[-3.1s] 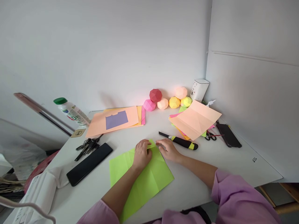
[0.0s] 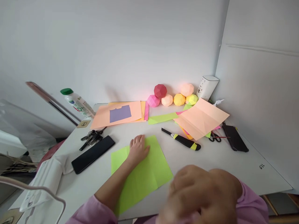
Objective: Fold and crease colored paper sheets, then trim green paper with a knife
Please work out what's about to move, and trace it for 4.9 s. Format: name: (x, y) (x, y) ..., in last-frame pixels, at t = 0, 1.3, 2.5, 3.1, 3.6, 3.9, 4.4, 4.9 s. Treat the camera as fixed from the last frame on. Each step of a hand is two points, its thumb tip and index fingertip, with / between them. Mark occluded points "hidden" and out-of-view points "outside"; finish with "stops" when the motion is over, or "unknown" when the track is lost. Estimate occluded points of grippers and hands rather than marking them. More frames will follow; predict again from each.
large green paper sheet: (141, 173) (151, 145) (145, 159) (146, 162) stops
black and yellow utility knife: (183, 141) (183, 141) (183, 141) (183, 141) (178, 137) (179, 143) (184, 167) (184, 164)
left hand: (148, 145)/(146, 136) (131, 131)/(132, 124) (148, 142)/(150, 137) (152, 145)/(150, 139) (152, 146)/(149, 139) (150, 145)/(152, 139) stops
right hand: outside/(152, 220) (153, 145)/(153, 132) (157, 143)/(153, 138) (163, 158)/(166, 159) (181, 143)/(178, 140) (188, 146)/(179, 140) (197, 167)/(181, 166) (198, 165)/(182, 165)

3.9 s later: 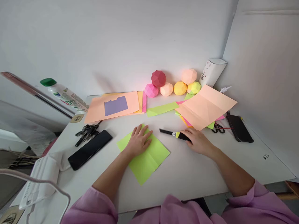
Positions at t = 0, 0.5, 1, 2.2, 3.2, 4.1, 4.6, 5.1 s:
black and yellow utility knife: (180, 136) (186, 161) (186, 158) (191, 160) (188, 162) (184, 162) (187, 160) (186, 156)
left hand: (150, 139)/(151, 132) (149, 137)/(151, 132) (150, 138)/(151, 132) (149, 138)/(153, 133) (161, 143)/(152, 137) stops
right hand: (189, 139)/(180, 133) (200, 161)/(182, 160) (200, 159)/(184, 158) (204, 161)/(190, 160) (201, 168)/(189, 164) (194, 169)/(182, 157) (198, 167)/(186, 157) (196, 162)/(185, 153)

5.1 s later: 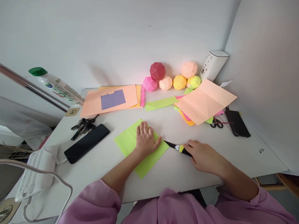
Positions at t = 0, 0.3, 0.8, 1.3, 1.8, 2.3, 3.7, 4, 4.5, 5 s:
large green paper sheet: (142, 149) (142, 149) (142, 148) (142, 149) (142, 149) (142, 149) (146, 154) (148, 157) stops
black and yellow utility knife: (184, 150) (180, 146) (181, 143) (181, 144) (172, 142) (173, 141) (172, 141) (172, 144) (173, 142) (172, 138)
left hand: (160, 137)/(151, 130) (160, 137)/(151, 130) (158, 136)/(151, 129) (152, 132)/(150, 130) (153, 132)/(151, 131) (153, 133)/(151, 130) (160, 146)/(156, 132) (159, 143)/(157, 131) (159, 143)/(156, 129) (159, 143)/(155, 128)
right hand: (194, 155)/(184, 147) (189, 152)/(178, 143) (190, 148)/(180, 140) (192, 148)/(179, 141) (180, 146)/(171, 137) (181, 145)/(172, 137) (179, 146)/(171, 137) (179, 150)/(171, 141) (180, 147)/(173, 138) (178, 143)/(172, 135)

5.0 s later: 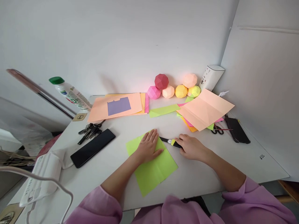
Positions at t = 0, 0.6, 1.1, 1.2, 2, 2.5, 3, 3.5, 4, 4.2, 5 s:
large green paper sheet: (151, 162) (151, 162) (151, 162) (151, 162) (151, 163) (151, 163) (149, 163) (129, 161) stops
black and yellow utility knife: (176, 143) (173, 141) (172, 138) (173, 139) (172, 137) (173, 138) (182, 135) (192, 138) stops
wide green paper strip: hidden hidden hidden hidden hidden hidden hidden (159, 156) (157, 155) (157, 157) (167, 97)
left hand: (163, 149)/(159, 134) (163, 149)/(157, 133) (163, 149)/(157, 134) (163, 149)/(158, 134) (163, 149)/(157, 135) (160, 144)/(155, 132) (149, 139)/(149, 127) (136, 130)/(138, 126) (136, 128)/(137, 125) (136, 127)/(137, 125) (137, 130)/(139, 124)
right hand: (181, 148)/(175, 140) (178, 146)/(172, 137) (177, 143)/(172, 135) (177, 143)/(172, 135) (174, 141)/(170, 133) (176, 141)/(170, 133) (184, 139)/(178, 131) (169, 169)/(163, 153) (164, 170)/(159, 159) (164, 169)/(160, 163) (183, 104)/(179, 101)

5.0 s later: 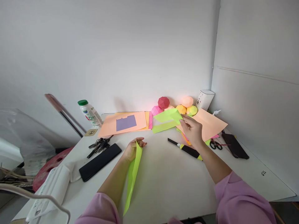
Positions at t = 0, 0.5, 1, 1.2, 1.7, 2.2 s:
large green paper sheet: (134, 174) (137, 173) (157, 169) (168, 165) (166, 177) (165, 175)
wide green paper strip: (168, 116) (164, 128) stops
left hand: (141, 145)/(143, 139) (144, 146)/(146, 140) (149, 143)/(148, 139) (151, 148)/(151, 143) (156, 150)/(152, 152) (157, 149)/(154, 147)
right hand: (181, 121)/(178, 118) (159, 134)/(162, 137) (162, 155)/(162, 144) (172, 153)/(171, 144) (171, 167)/(165, 154) (165, 167)/(165, 172)

